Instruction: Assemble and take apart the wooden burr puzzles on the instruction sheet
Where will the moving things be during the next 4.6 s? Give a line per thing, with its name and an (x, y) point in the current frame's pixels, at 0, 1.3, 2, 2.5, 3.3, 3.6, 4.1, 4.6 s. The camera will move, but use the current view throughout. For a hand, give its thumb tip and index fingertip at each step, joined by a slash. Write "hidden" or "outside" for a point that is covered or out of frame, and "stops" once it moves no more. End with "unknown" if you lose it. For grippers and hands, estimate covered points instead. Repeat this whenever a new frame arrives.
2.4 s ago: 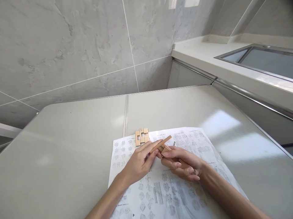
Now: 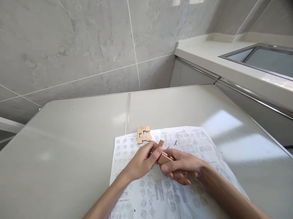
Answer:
flat wooden puzzle slat: (158, 147) (146, 133) (154, 142) (152, 141) (157, 145) (157, 144) (158, 151) (158, 154)
flat wooden slat with logo: (165, 160) (156, 143) (153, 145) (149, 143) (153, 145) (153, 145) (156, 149) (157, 151)
flat wooden slat with C-shaped notch: hidden (166, 160) hidden hidden (178, 144) (172, 142) (169, 144) (169, 152)
left hand: (164, 147)/(157, 158) (144, 132)/(154, 131) (150, 136)/(162, 137) (145, 136)/(161, 140) (152, 138)/(161, 145) (152, 139)/(161, 145) (155, 142)/(164, 156) (154, 142)/(161, 160)
right hand: (161, 170)/(167, 171) (159, 147)/(158, 163) (155, 151)/(163, 173) (156, 158)/(160, 169) (175, 128)/(172, 139) (174, 130)/(173, 139) (170, 134)/(172, 143) (170, 139)/(171, 146)

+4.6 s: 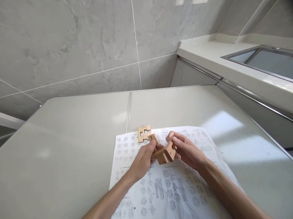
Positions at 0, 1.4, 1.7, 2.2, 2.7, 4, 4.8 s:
flat wooden puzzle slat: (159, 152) (166, 155) (166, 154) (160, 152) (166, 151) (186, 125) (184, 125)
flat wooden slat with logo: (158, 149) (156, 149) (156, 148) (156, 149) (162, 151) (189, 126) (188, 126)
flat wooden slat with C-shaped notch: (170, 150) (159, 158) (159, 158) (154, 155) (157, 155) (187, 126) (186, 126)
pale notched wooden block: (145, 134) (145, 134) (145, 134) (145, 134) (145, 134) (145, 134) (142, 128)
left hand: (156, 140)/(162, 158) (152, 139)/(157, 154) (153, 140)/(156, 154) (148, 148)/(156, 135) (171, 162)/(161, 137) (154, 166)/(157, 173) (144, 141)/(149, 143)
right hand: (171, 138)/(172, 145) (163, 147)/(166, 153) (163, 148)/(165, 152) (160, 146)/(163, 151) (163, 141)/(166, 148) (196, 120)/(196, 123) (164, 142)/(163, 144)

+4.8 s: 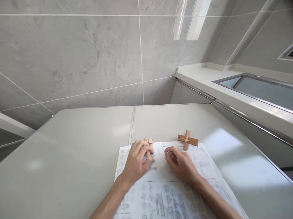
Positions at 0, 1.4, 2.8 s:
pale notched wooden block: (146, 141) (147, 150) (154, 158)
pale notched wooden block: (151, 144) (151, 149) (158, 158)
left hand: (148, 153)/(152, 155) (154, 153)/(152, 139) (151, 166)/(151, 145)
right hand: (167, 155)/(166, 157) (164, 155)/(163, 158) (161, 164)/(160, 161)

